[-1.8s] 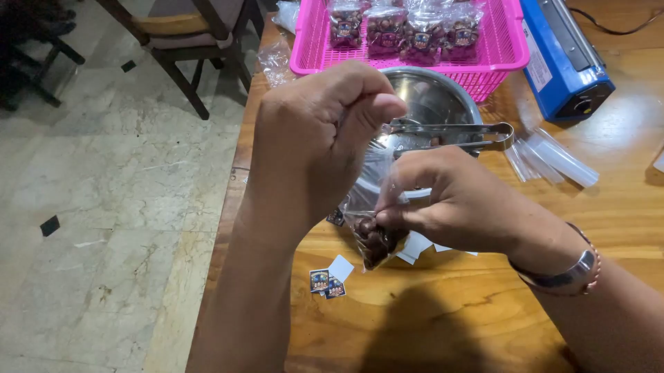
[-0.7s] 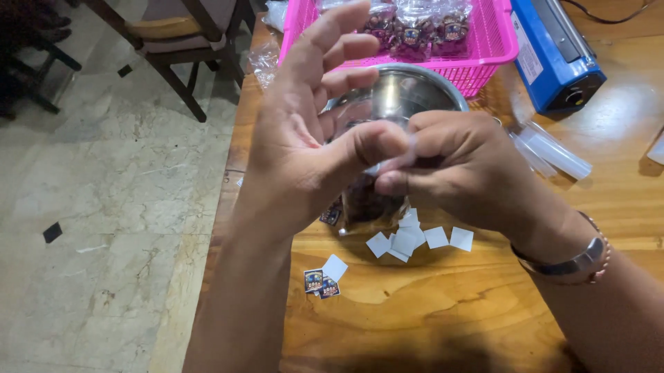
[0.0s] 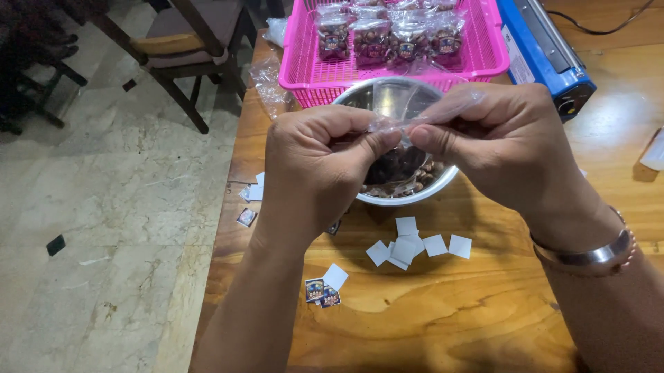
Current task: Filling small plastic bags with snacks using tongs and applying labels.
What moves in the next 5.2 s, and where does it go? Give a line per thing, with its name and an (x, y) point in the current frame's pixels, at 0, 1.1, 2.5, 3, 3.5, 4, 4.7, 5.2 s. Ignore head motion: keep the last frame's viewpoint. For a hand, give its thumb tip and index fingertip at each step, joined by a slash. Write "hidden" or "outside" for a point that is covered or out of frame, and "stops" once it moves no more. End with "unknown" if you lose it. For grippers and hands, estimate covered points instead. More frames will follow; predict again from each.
small clear plastic bag of brown snacks: (398, 157) (394, 166) (375, 177) (382, 185) (402, 197) (401, 189) (403, 174) (401, 177)
left hand: (397, 134)/(393, 126) (398, 128)/(395, 141) (374, 155)/(371, 168) (372, 166)/(347, 188) (396, 186)/(396, 198) (400, 177)/(404, 183) (400, 148)/(409, 143) (405, 154)/(410, 143)
right hand: (410, 136)/(412, 128) (403, 142)/(409, 126) (449, 144)/(445, 115) (417, 185)/(401, 124) (442, 97)/(435, 99) (430, 116)/(434, 109) (427, 121)/(430, 137) (448, 126)/(430, 145)

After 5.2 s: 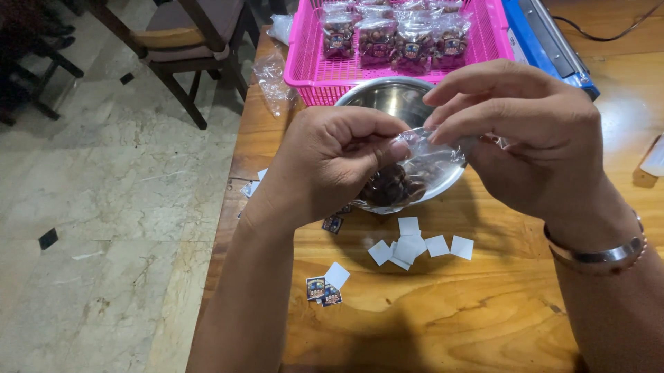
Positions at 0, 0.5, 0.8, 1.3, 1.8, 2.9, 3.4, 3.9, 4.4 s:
small clear plastic bag of brown snacks: (405, 173) (409, 156) (412, 146) (432, 148) (421, 145) (423, 146) (405, 169) (421, 257) (397, 369)
left hand: (409, 151)/(414, 140) (401, 129)/(405, 106) (404, 116)/(392, 102) (398, 120)/(425, 120) (379, 114)/(410, 110) (404, 137)/(431, 92) (395, 150)/(431, 99) (437, 282)/(429, 201) (365, 323)/(365, 323)
right hand: (453, 123)/(435, 142) (450, 138)/(494, 5) (435, 117)/(445, 80) (432, 108)/(448, 76) (454, 151)/(437, 56) (452, 110)/(442, 85) (410, 149)/(411, 129) (426, 243)/(420, 243) (386, 369)/(385, 360)

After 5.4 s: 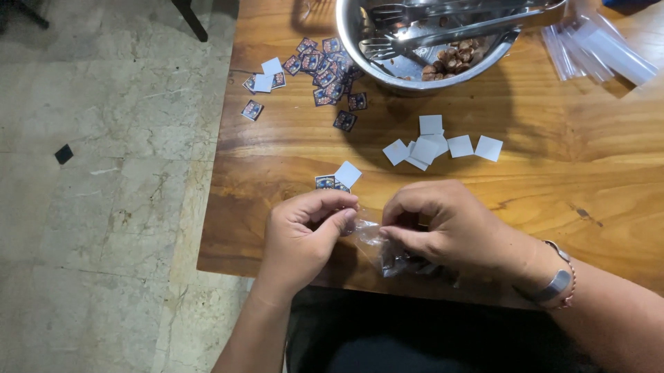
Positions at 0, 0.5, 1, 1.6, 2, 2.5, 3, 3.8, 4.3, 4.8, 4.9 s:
small clear plastic bag of brown snacks: (399, 257) (412, 246) (418, 245) (410, 242) (408, 243) (419, 238) (400, 232) (399, 240) (397, 239) (403, 241) (402, 241)
left hand: (354, 210)/(359, 200) (380, 237)/(369, 200) (385, 219)/(387, 207) (374, 203)/(383, 195) (386, 213)/(384, 191) (403, 213)/(390, 175) (387, 198)/(387, 186) (382, 201)/(396, 198) (380, 205)/(391, 199) (373, 210)/(387, 207) (373, 209)/(389, 206)
right hand: (387, 230)/(384, 230) (394, 212)/(389, 181) (403, 207)/(398, 199) (406, 208)/(400, 216) (409, 213)/(398, 226) (410, 198)/(407, 194) (410, 204)/(405, 196) (412, 199)/(404, 207) (400, 202)/(406, 202) (411, 200)/(408, 208) (413, 201)/(411, 208)

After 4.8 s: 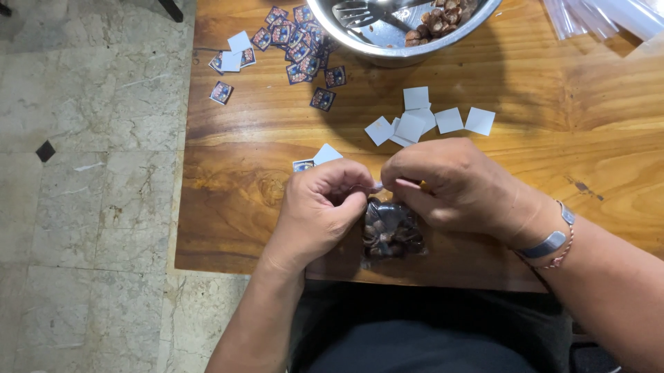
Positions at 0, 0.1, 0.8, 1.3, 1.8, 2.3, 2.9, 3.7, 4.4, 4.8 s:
small clear plastic bag of brown snacks: (391, 226) (390, 226) (388, 229) (401, 232) (393, 234) (407, 233) (391, 203) (371, 205) (370, 204) (376, 203)
left hand: (358, 194)/(373, 189) (358, 192)/(375, 188) (379, 184)/(382, 180) (379, 198)/(383, 195) (366, 200)/(364, 219) (339, 221)/(382, 220) (365, 199)/(367, 202) (368, 225)/(365, 222) (346, 223)/(366, 225) (364, 214)/(362, 229)
right hand: (398, 182)/(395, 190) (400, 182)/(398, 190) (393, 194)/(376, 195) (394, 196)/(389, 196) (398, 196)/(396, 209) (385, 196)/(391, 203) (398, 206)/(388, 194) (405, 207)/(395, 220) (397, 227)/(384, 230) (389, 198)/(403, 210)

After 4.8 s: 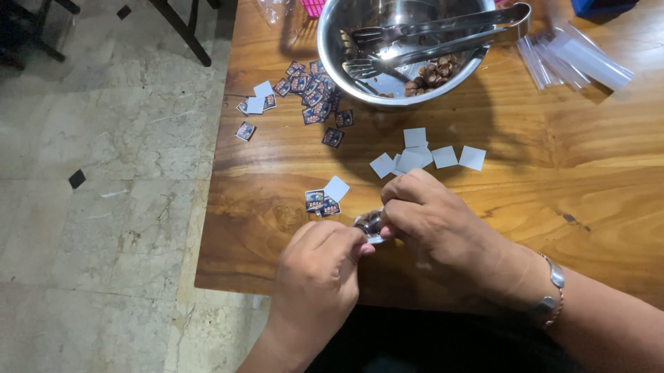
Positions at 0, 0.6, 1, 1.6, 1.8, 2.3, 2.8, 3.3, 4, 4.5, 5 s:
small clear plastic bag of brown snacks: (371, 226) (370, 224) (383, 250) (380, 275) (384, 286) (387, 261) (386, 259) (393, 257) stops
small dark printed label sticker: (315, 200) (315, 200) (315, 200) (315, 200) (315, 200) (311, 203) (311, 202) (328, 193) (386, 209) (362, 211) (392, 220)
white square sticker backing paper: hidden hidden hidden hidden hidden hidden hidden hidden hidden (443, 157) (447, 135)
left hand: (361, 237)/(360, 250) (344, 240)/(362, 241) (373, 246)/(362, 246) (361, 253)/(355, 261) (362, 260)/(359, 269) (321, 214)/(312, 193) (310, 201)/(310, 208) (323, 192)/(327, 198) (382, 210)/(382, 219) (354, 205)/(356, 215) (400, 246)/(395, 233)
right hand: (384, 222)/(397, 234) (406, 223)/(386, 245) (377, 241)/(386, 237) (403, 248)/(396, 253) (390, 260)/(405, 264) (402, 237)/(409, 242) (401, 232)/(401, 222) (388, 198)/(392, 187) (383, 226)/(390, 219) (448, 157)/(442, 152) (403, 229)/(408, 232)

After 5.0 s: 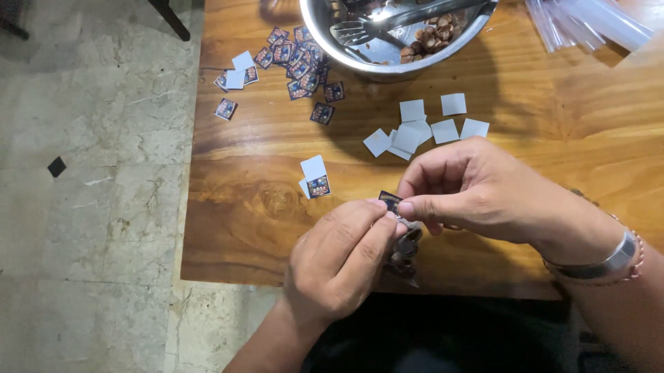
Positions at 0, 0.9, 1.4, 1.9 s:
small clear plastic bag of brown snacks: (403, 252) (403, 252) (387, 237) (391, 233)
small dark printed label sticker: (390, 203) (389, 248) (390, 243) (392, 238)
left hand: (400, 232)/(393, 217) (369, 262)/(377, 255) (367, 249)/(380, 247) (373, 249)/(385, 246)
right hand: (401, 211)/(407, 214) (402, 241)/(411, 254) (403, 237)/(414, 243) (406, 244)/(412, 228)

